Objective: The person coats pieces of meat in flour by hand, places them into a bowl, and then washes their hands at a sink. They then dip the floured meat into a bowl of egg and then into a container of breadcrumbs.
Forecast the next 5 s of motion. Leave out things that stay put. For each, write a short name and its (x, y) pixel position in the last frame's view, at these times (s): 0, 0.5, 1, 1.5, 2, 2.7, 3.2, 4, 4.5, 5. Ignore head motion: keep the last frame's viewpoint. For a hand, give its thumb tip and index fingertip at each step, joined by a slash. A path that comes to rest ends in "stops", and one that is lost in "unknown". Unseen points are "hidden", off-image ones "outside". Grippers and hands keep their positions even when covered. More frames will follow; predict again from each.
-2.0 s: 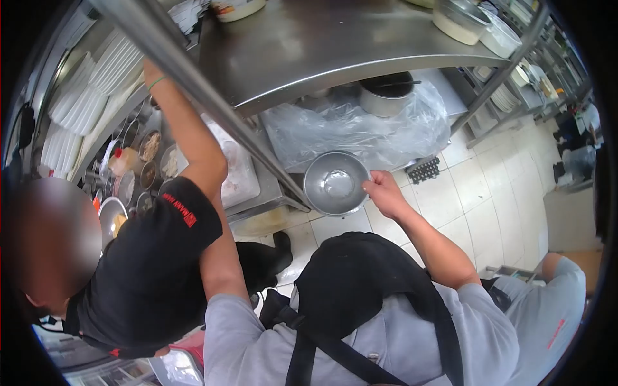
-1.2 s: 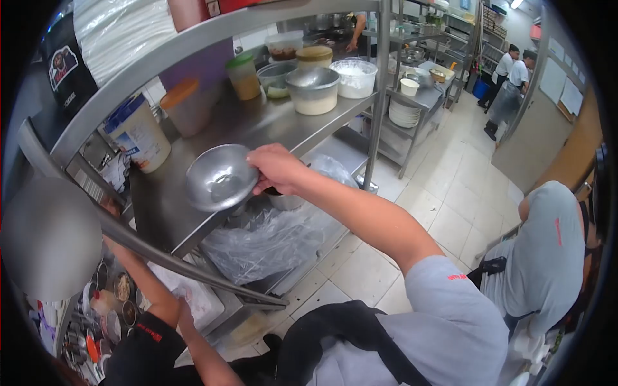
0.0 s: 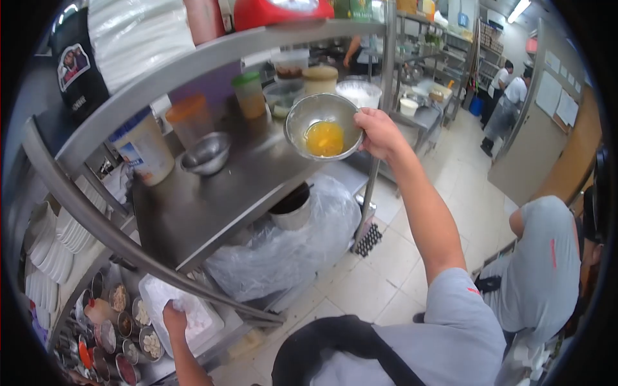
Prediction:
small steel bowl: (206, 153) (206, 153) (206, 153) (206, 153) (204, 152) (260, 318) (243, 333) stops
steel bowl of egg: (324, 127) (288, 281) (279, 305) (287, 170) (264, 153) stops
floured piece of meat: hidden hidden hidden hidden hidden (159, 318) (235, 338) (229, 337) (230, 338) hidden
floured piece of meat: hidden hidden hidden hidden hidden hidden hidden (171, 314) (235, 334) (234, 335)
left hand: (177, 309)/(173, 301) (172, 313)/(169, 305) (166, 316)/(160, 307) (165, 320)/(165, 309) (163, 318)/(163, 307) (153, 322)/(153, 308) (186, 325)/(184, 318) (170, 319)/(168, 307) (195, 322)/(193, 317) (176, 324)/(177, 315)
right hand: (352, 120)/(351, 120) (311, 275)/(306, 274) (300, 298)/(299, 299) (314, 162)/(313, 164) (197, 186)/(202, 176) (268, 345)/(263, 338) (254, 357)/(253, 356) (247, 355)/(246, 353) stops

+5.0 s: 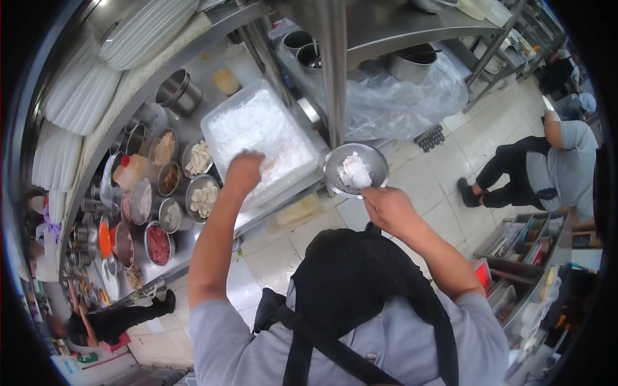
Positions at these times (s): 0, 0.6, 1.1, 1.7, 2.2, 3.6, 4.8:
small steel bowl: (355, 170) (357, 170) (354, 170) (360, 174) (355, 173) (439, 145) (509, 66)
steel bowl of egg: (430, 5) (430, 5) hidden hidden hidden (475, 22) (525, 53)
left hand: (253, 165)/(256, 153) (263, 171)/(262, 161) (241, 151)/(241, 141) (278, 151)/(276, 141) (249, 147)/(255, 138) (419, 151)/(421, 150) (501, 62)/(501, 63)
right hand: (370, 201)/(369, 199) (371, 199)/(373, 198) (369, 198)/(372, 198) (372, 206)/(373, 204) (368, 205)/(368, 201) (494, 29)/(490, 31) (529, 58)/(527, 58)

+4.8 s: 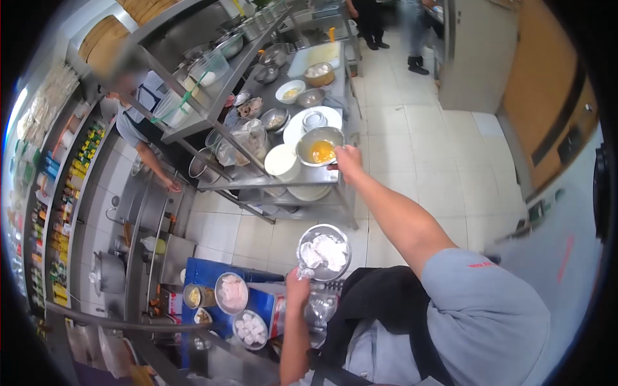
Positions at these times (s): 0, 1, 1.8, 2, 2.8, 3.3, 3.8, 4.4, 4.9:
small steel bowl: (323, 253) (305, 52) (311, 53) (311, 53) (311, 53) (311, 53) (311, 53) hidden hidden
steel bowl of egg: (321, 147) (334, 47) (330, 45) (330, 45) (330, 45) (330, 45) (330, 45) hidden hidden
bamboo steamer with dumplings: (320, 74) (320, 74) (320, 74) (318, 76) (271, 91) (242, 154) (238, 148) (248, 146) (248, 146)
left hand: (308, 271)/(311, 266) (298, 62)/(300, 61) (298, 61)/(298, 64) (304, 53)/(304, 55) (385, 174)/(387, 171) (417, 235)/(423, 231) (261, 256)/(264, 253) (178, 229)/(181, 225) (139, 209)/(140, 207)
right hand: (334, 147)/(332, 150) (343, 44)/(342, 46) (335, 56)/(337, 60) (325, 65)/(325, 69) (272, 70)/(271, 75) (243, 130)/(242, 134) (231, 131)/(226, 131) (240, 143)/(239, 138) (236, 137)/(248, 130)

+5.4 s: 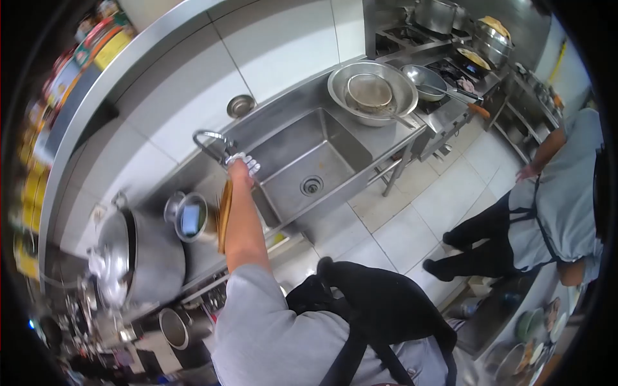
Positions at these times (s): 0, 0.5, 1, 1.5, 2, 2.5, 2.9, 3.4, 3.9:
left hand: (240, 158)/(242, 153) (268, 158)/(273, 157) (258, 154)/(264, 156) (250, 150)/(259, 152) (232, 154)/(235, 154) (303, 167)/(303, 157) (408, 280)/(409, 279) (468, 342)/(465, 339) outside

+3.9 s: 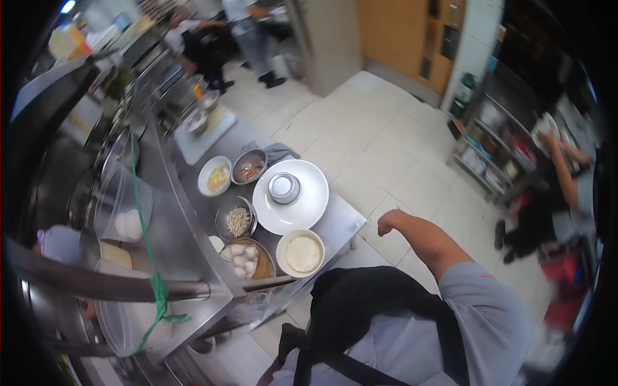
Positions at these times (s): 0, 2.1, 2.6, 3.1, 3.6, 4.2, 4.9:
white paper napkin: hidden hidden hidden hidden (162, 63) (172, 64) (212, 88)
left hand: (300, 310)/(300, 309) (119, 42)/(114, 36) unknown
right hand: (382, 236)/(384, 232) (88, 45)/(87, 47) unknown

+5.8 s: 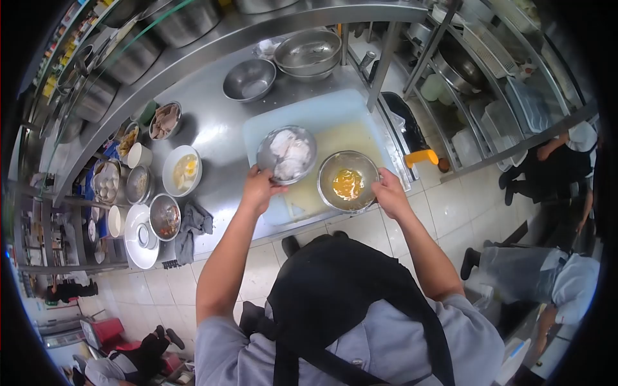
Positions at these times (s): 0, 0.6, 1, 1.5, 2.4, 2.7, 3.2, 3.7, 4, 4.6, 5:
small steel bowl: (287, 154) (227, 193) (218, 196) stops
steel bowl of egg: (349, 180) (291, 126) (286, 124) stops
clear tub of breadcrumbs: hidden hidden hidden hidden hidden (43, 268) (51, 280) (74, 305) (112, 310) (171, 148) (213, 134)
left hand: (270, 170)/(270, 167) (208, 206)/(211, 201) (186, 251)/(189, 256) (138, 284)/(144, 285) (89, 311)/(88, 311) (46, 275)/(43, 275) (57, 292)/(53, 289) (77, 314)/(76, 310) (102, 314)/(101, 311) (167, 166)/(164, 161) (204, 155)/(202, 147)
right hand: (372, 182)/(369, 172) (315, 125)/(313, 121) (309, 121)/(313, 115) (166, 240)/(166, 241) (64, 284)/(65, 282) (94, 297)/(95, 296) (121, 275)/(124, 274) (187, 314)/(191, 316) (193, 304)/(199, 305) (221, 226)/(224, 222) (222, 187)/(218, 183)

